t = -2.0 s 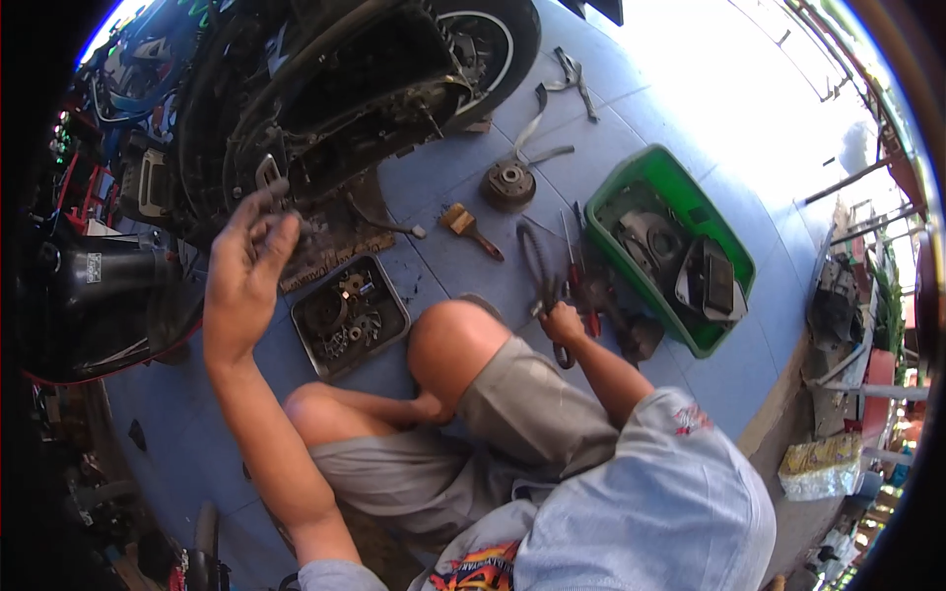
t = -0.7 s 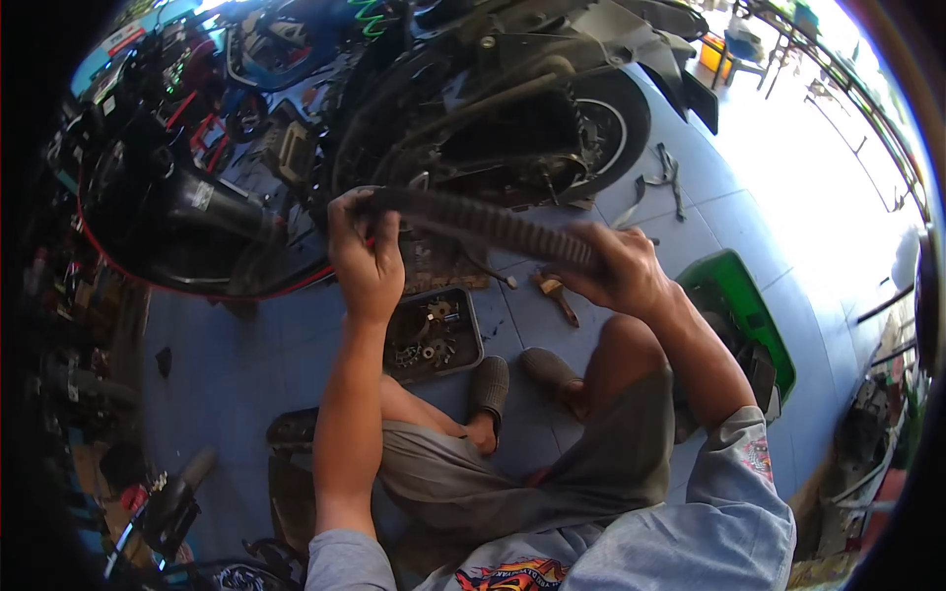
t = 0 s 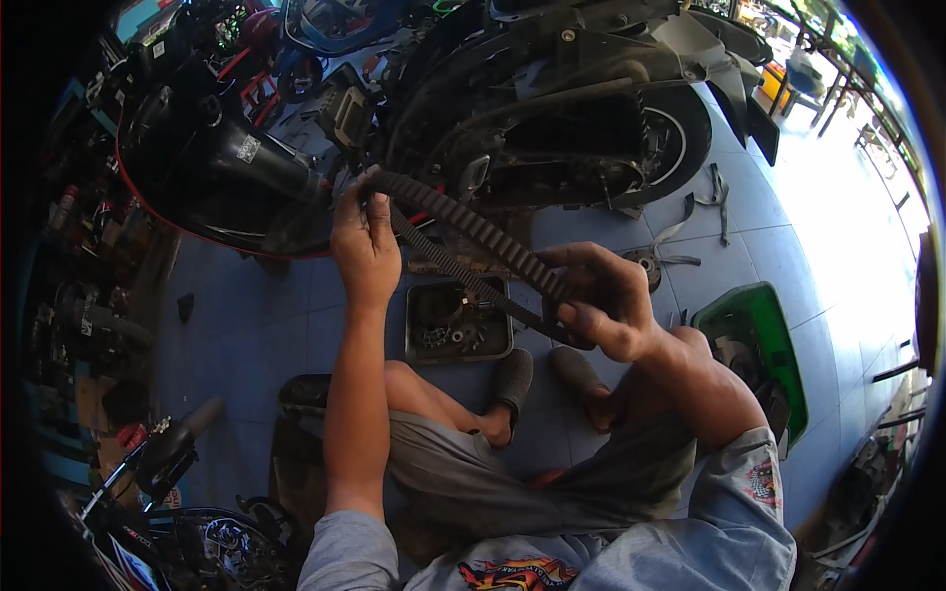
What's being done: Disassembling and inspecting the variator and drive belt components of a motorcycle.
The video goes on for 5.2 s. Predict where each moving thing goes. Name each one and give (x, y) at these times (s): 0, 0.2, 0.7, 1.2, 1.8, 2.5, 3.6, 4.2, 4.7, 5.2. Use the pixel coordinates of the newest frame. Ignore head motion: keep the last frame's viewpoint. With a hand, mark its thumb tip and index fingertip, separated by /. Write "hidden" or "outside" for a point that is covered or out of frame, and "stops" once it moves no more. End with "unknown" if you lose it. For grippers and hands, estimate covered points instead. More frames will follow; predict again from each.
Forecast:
black toothed drive belt: (470, 254) (465, 257) (481, 260) (489, 256) (522, 295) (592, 253) (503, 230) (292, 224) (310, 208) (310, 236)
left hand: (376, 192)/(375, 175) (370, 194)/(366, 181) (382, 188)/(369, 180) (397, 194)/(371, 180) (446, 194)/(448, 213) (566, 266)/(572, 294) (519, 298)/(445, 197) (297, 218)/(274, 215) (332, 208)/(316, 191) (303, 360)/(292, 360)
right hand: (573, 315)/(542, 256) (577, 311)/(547, 255) (615, 265)/(573, 237) (632, 255)/(596, 223) (606, 199)/(598, 212) (633, 163)/(634, 159) (620, 134)/(600, 170) (527, 301)/(532, 272) (606, 274)/(611, 251) (616, 447)/(620, 443)

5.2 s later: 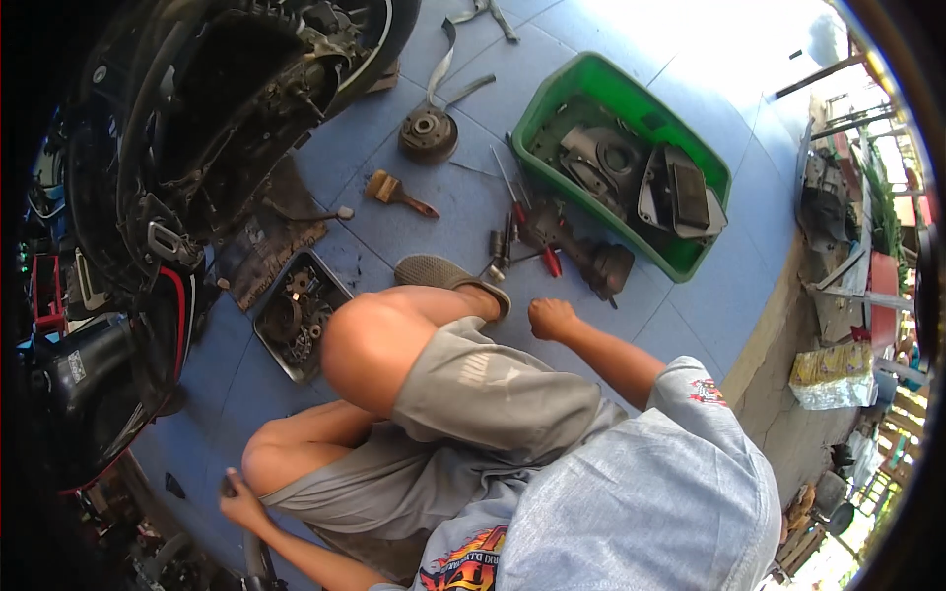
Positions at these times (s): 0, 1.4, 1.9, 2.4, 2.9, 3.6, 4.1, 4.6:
left hand: (232, 472)/(229, 477) (370, 447)/(367, 454) (140, 428)/(156, 388) unknown
right hand: (533, 317)/(535, 310) (303, 254)/(290, 236) (104, 364)/(171, 411) (76, 450)/(68, 383) (115, 375)/(122, 325) unknown

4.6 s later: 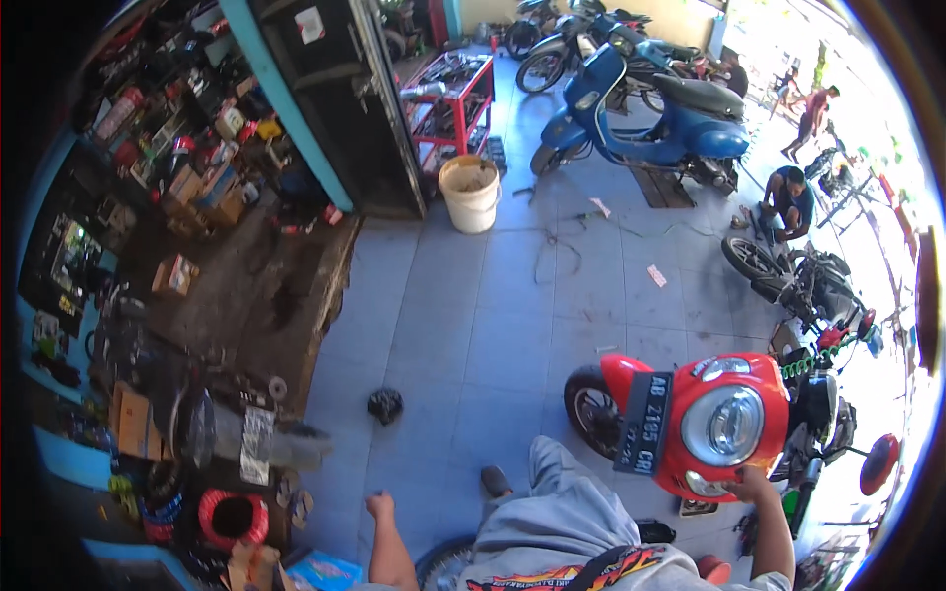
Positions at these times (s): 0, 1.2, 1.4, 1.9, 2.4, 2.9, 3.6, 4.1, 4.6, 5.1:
left hand: (386, 492)/(384, 496) (418, 181)/(411, 186) (430, 102)/(426, 104) (506, 89)/(500, 91) (522, 72)/(517, 75) (498, 64)/(491, 62) (481, 71)/(465, 67) (477, 69)/(463, 66) (454, 65)/(450, 69) (444, 44)/(442, 47)
right hand: (724, 491)/(736, 475) (585, 233)/(591, 241) (587, 217)/(595, 224) (578, 92)/(578, 90) (577, 77)/(581, 75) (580, 85)/(585, 85) (566, 74)/(571, 78) (528, 44)/(532, 46) (525, 55)/(530, 58) (488, 25)/(492, 27)

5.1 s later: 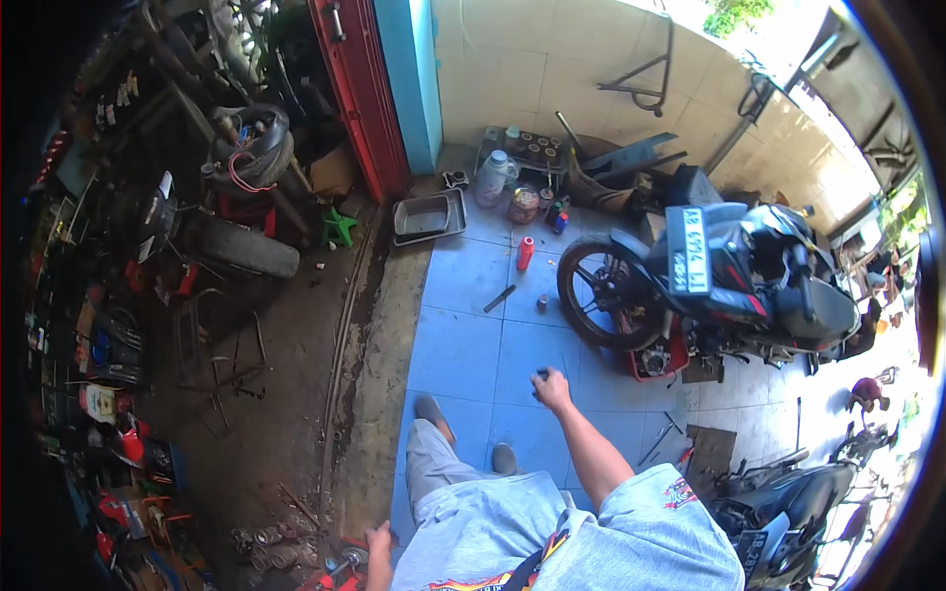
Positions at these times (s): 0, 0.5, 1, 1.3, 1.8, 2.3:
small empty gray plastic tub: (423, 216) (423, 216) (423, 216) (425, 213) (469, 218) (479, 231)
left hand: (389, 512)/(387, 513) (333, 271)/(329, 279) (393, 240)/(388, 248) (417, 236)/(417, 245) (439, 242)/(433, 246) (439, 249)/(437, 258)
right hand: (534, 382)/(543, 378) (513, 382)/(528, 382) (470, 340)/(482, 350) (416, 392)/(431, 409) (415, 325)/(421, 347) (455, 291)/(458, 305)

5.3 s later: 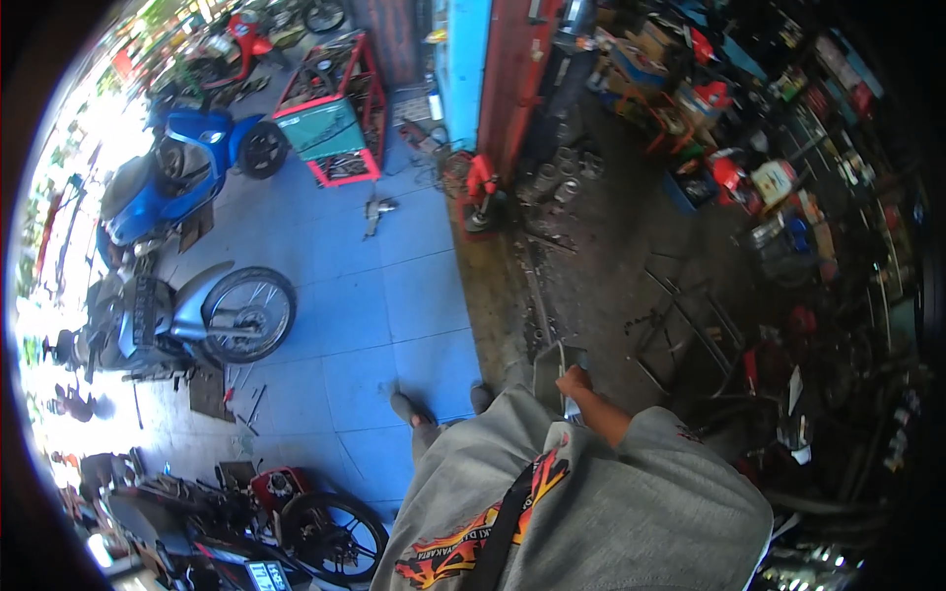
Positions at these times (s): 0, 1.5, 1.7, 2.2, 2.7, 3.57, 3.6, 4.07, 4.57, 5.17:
small empty gray plastic tub: (559, 375) (335, 190) (278, 159) (238, 148) (248, 161) (210, 192) (207, 202) (183, 215) (145, 236) (144, 270)
right hand: (560, 379)/(569, 376) (326, 200)/(339, 196) (279, 167)/(287, 164) (256, 141)/(259, 133) (255, 157)/(254, 152) (215, 194)/(216, 191) (213, 198)/(215, 195) (184, 208)/(187, 204) (148, 240)/(148, 237) (144, 260)/(143, 262)

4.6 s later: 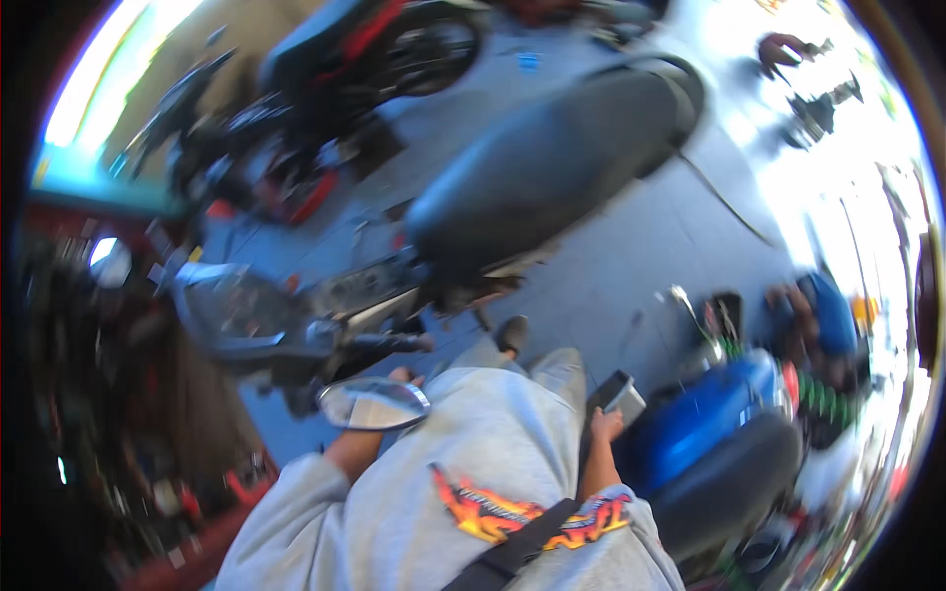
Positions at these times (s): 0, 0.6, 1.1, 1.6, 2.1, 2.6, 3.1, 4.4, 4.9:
small empty gray plastic tub: (615, 403) (622, 327) (557, 322) (485, 316) (371, 408) (357, 480) outside outside outside
left hand: (412, 381)/(404, 382) (490, 434)/(485, 443) (505, 454)/(505, 462) outside outside outside outside outside/(498, 590) outside
right hand: (592, 402)/(608, 403) (628, 347)/(637, 338) (599, 309)/(600, 286) (489, 351)/(482, 326) (385, 406)/(380, 393) (362, 477)/(359, 472) outside outside outside

